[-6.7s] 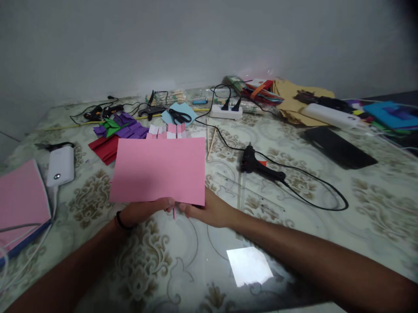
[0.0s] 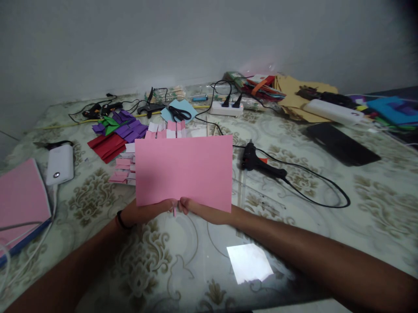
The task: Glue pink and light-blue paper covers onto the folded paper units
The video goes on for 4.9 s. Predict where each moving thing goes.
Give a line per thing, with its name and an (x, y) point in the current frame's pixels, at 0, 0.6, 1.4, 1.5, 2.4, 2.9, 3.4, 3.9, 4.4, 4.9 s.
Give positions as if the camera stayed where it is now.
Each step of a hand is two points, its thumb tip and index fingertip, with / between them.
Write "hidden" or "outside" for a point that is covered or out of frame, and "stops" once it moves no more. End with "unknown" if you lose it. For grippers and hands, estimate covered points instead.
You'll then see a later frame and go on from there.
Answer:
folded pink paper sheet: (184, 170) (186, 169) (187, 171) (187, 171) (189, 170) (191, 170) (192, 171) stops

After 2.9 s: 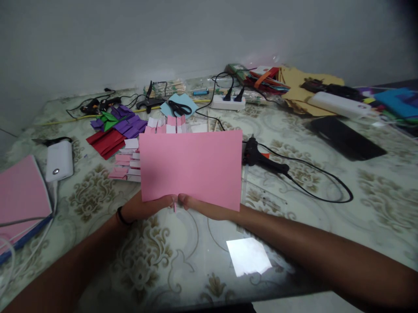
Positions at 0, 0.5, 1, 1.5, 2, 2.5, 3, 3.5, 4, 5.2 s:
right hand: (179, 197)/(188, 207) (181, 200)/(190, 204) (182, 201)/(188, 204) (181, 201)/(180, 207) (182, 201)/(183, 204) (182, 200)/(180, 205) (182, 200)/(181, 205) (181, 200)/(181, 204) (181, 201)/(179, 206) (181, 199)/(177, 205)

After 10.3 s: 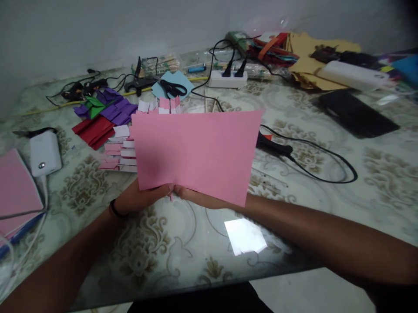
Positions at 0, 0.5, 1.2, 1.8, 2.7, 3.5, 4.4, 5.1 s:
folded pink paper sheet: (195, 152) (195, 154) (192, 156) (190, 152) (189, 153) (190, 153) (186, 154) (165, 186)
left hand: (172, 186)/(168, 189) (171, 187)/(166, 189) (168, 181)/(166, 195) (172, 180)/(167, 194) (171, 175)/(167, 193) (171, 175)/(165, 192) (165, 167)/(160, 188) (157, 159)/(152, 146)
right hand: (173, 189)/(171, 195) (173, 189)/(172, 199) (169, 187)/(172, 196) (170, 177)/(181, 197) (173, 176)/(181, 197) (174, 176)/(181, 198) (171, 184)/(178, 200) (275, 109)/(269, 128)

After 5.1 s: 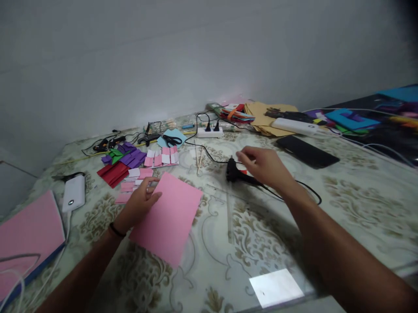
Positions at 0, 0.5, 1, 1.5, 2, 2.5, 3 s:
folded pink paper sheet: (168, 216) (183, 220) (184, 221) (184, 221) (184, 224) stops
black hot glue gun: (238, 173) (237, 171) (238, 165) (217, 170) (216, 171) stops
left hand: (162, 192)/(158, 183) (185, 259)/(188, 226) (188, 264)/(189, 222) (183, 228)/(185, 204) (182, 200)/(187, 183) (180, 197)/(184, 183) (175, 195)/(179, 191)
right hand: (236, 156)/(238, 167) (241, 179)/(243, 173) (242, 174)/(240, 165) (204, 176)/(209, 180) (205, 172)/(210, 182) (206, 173)/(209, 180) (204, 177)/(206, 183)

